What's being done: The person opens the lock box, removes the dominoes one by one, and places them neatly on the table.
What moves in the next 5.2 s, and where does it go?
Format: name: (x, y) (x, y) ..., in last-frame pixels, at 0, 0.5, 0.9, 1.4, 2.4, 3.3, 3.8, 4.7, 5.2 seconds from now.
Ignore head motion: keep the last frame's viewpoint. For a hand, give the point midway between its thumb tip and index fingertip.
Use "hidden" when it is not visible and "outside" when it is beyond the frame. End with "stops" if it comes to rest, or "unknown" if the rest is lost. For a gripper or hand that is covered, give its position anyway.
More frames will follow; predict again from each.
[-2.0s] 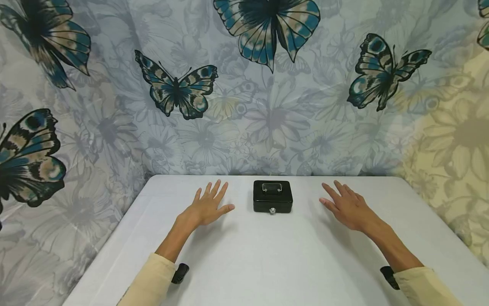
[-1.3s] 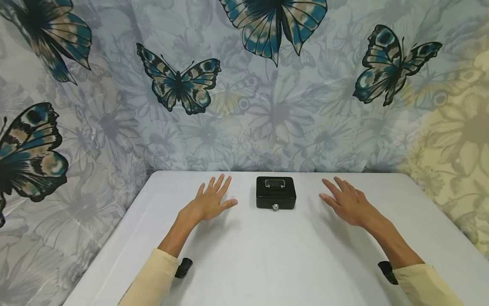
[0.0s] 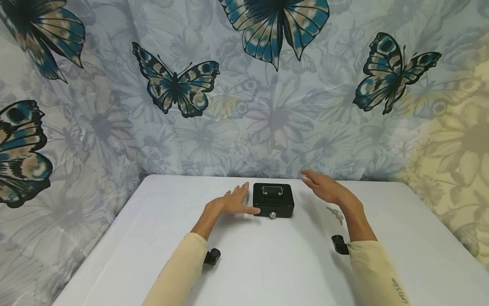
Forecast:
right hand: (308, 177) (300, 205) (299, 208) (296, 208) (295, 207) (310, 196) (334, 193) (336, 192) (339, 195)

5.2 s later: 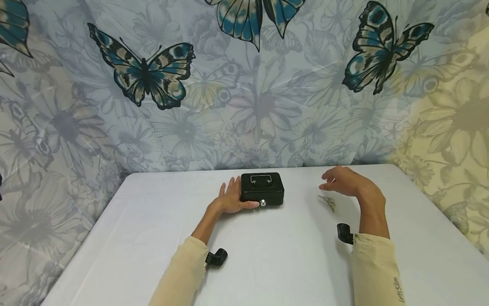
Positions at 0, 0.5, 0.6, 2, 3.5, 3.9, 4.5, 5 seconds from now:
right hand: (330, 184) (334, 189) (334, 188) (340, 192) (339, 197) (337, 196) (336, 200) (336, 201)

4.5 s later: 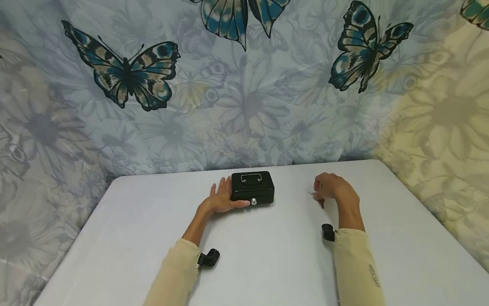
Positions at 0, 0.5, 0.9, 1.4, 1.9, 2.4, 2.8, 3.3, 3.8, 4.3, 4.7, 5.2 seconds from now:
small silver keys on a ring: (319, 198) (317, 198) (308, 193) (300, 190) (295, 195) (280, 198) (269, 202) (259, 209) (258, 210) (255, 210) (252, 208) (252, 207)
right hand: (324, 197) (325, 198) (320, 194) (310, 192) (304, 196) (293, 201) (284, 204) (274, 212) (269, 213) (266, 212) (263, 208) (257, 205)

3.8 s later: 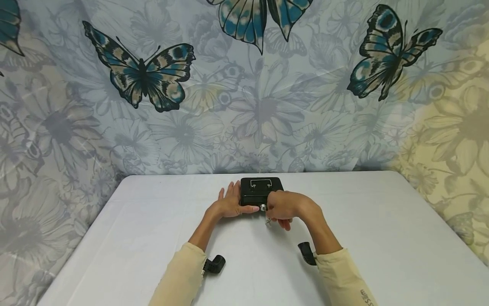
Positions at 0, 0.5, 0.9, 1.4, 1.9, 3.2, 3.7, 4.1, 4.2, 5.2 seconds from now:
small silver keys on a ring: (268, 218) (266, 218) (263, 216) (262, 215) (261, 213) (258, 214) (258, 213) (259, 220) stops
right hand: (280, 222) (277, 220) (273, 216) (268, 213) (270, 217) (271, 218) (271, 217) (279, 216) (283, 212) (284, 182)

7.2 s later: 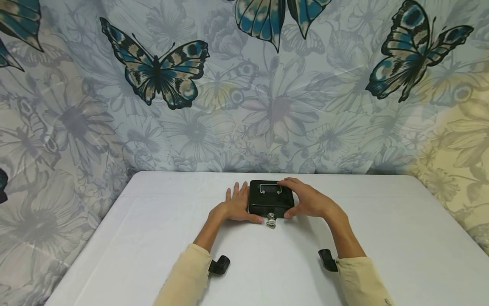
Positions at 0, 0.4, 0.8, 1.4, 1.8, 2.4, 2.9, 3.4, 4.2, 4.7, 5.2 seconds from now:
black lock box with hinged lid: (271, 199) (271, 199) (271, 198) (271, 196) (271, 196) (271, 192) (271, 188) stops
right hand: (288, 200) (286, 199) (288, 199) (288, 190) (289, 182) (294, 165) (292, 163) (291, 160) (292, 157) (304, 153) (306, 162)

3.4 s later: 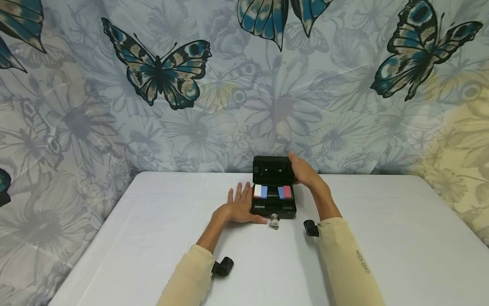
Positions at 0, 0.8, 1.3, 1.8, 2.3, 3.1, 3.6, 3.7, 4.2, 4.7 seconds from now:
right hand: (294, 160) (295, 157) (307, 154) (309, 162) (309, 173) (307, 175) (305, 178) (305, 178) (304, 179) (299, 182)

